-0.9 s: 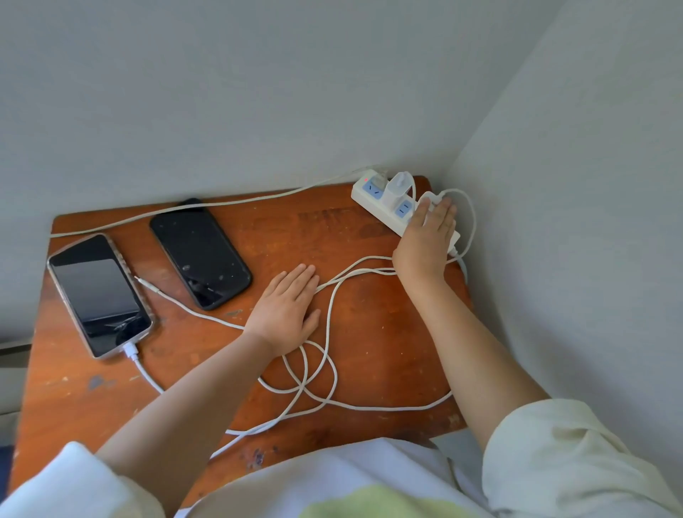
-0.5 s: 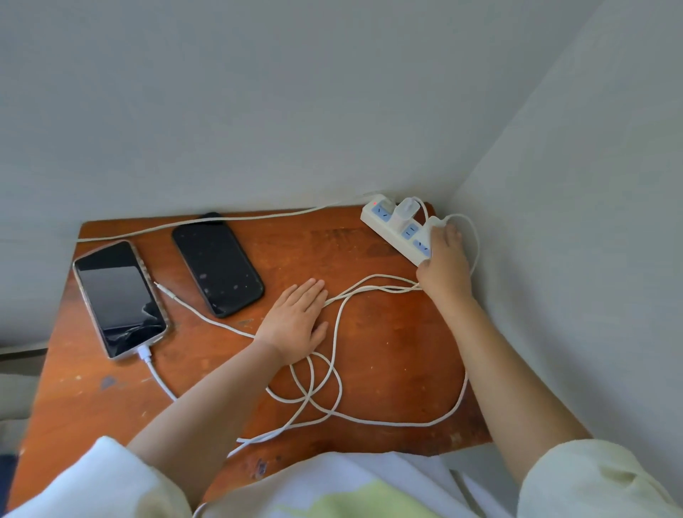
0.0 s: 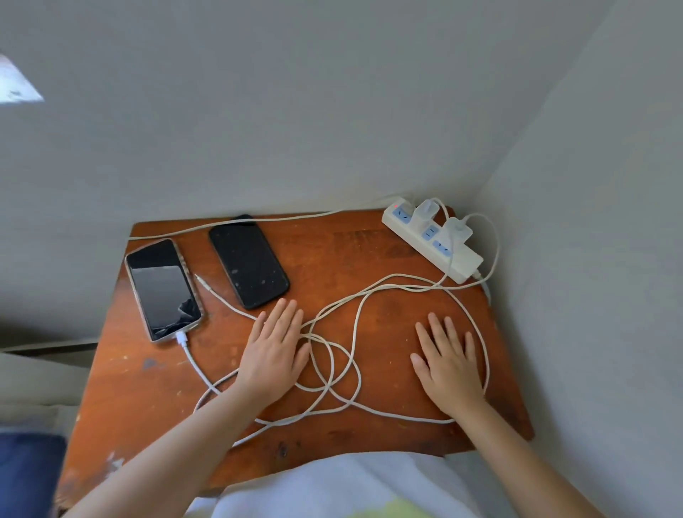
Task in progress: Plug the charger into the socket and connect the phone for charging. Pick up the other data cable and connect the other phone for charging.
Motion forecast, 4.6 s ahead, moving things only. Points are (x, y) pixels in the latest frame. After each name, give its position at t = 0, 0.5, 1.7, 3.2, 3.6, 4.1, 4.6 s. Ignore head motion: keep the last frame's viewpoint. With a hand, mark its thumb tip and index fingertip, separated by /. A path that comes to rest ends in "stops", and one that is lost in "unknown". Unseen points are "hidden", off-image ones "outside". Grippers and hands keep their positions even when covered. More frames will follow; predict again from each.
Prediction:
white charging cable: (354, 340) (354, 340) (345, 375) (321, 361) (353, 332) (341, 375) (349, 388)
left hand: (310, 335)/(301, 299) (264, 369)/(251, 332) (238, 354)/(250, 339) (250, 348)/(267, 336) (246, 339)/(259, 327) (252, 318)/(259, 315) (236, 295)/(285, 259)
right hand: (412, 347)/(417, 318) (408, 350)/(418, 327) (316, 432)/(335, 379) (295, 357)/(298, 351) (326, 355)/(329, 327) (300, 343)/(297, 326) (305, 321)/(301, 302)

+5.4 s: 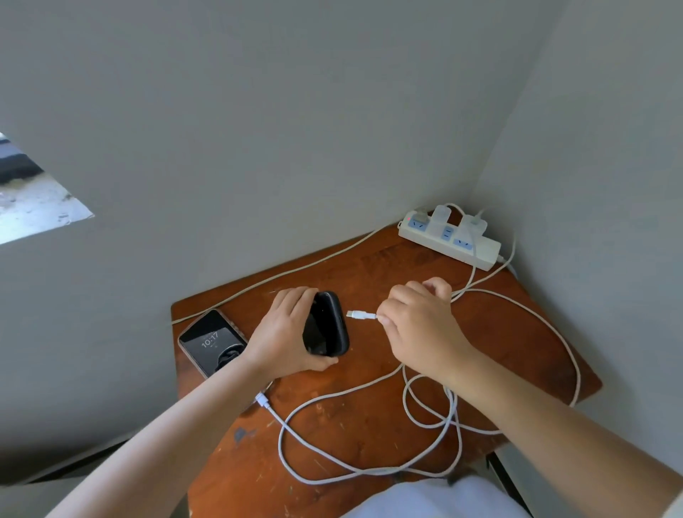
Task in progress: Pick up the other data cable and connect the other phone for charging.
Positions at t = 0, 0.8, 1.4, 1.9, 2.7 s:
black smartphone: (320, 325) (332, 331) (334, 333) (315, 317) (327, 292)
left hand: (339, 357)/(318, 290) (350, 361)/(333, 293) (353, 362)/(335, 293) (331, 347)/(344, 286) (324, 329)/(326, 283)
right hand: (394, 324)/(389, 327) (392, 331)/(381, 328) (397, 346)/(388, 344) (382, 348)/(381, 348) (376, 337)/(373, 327)

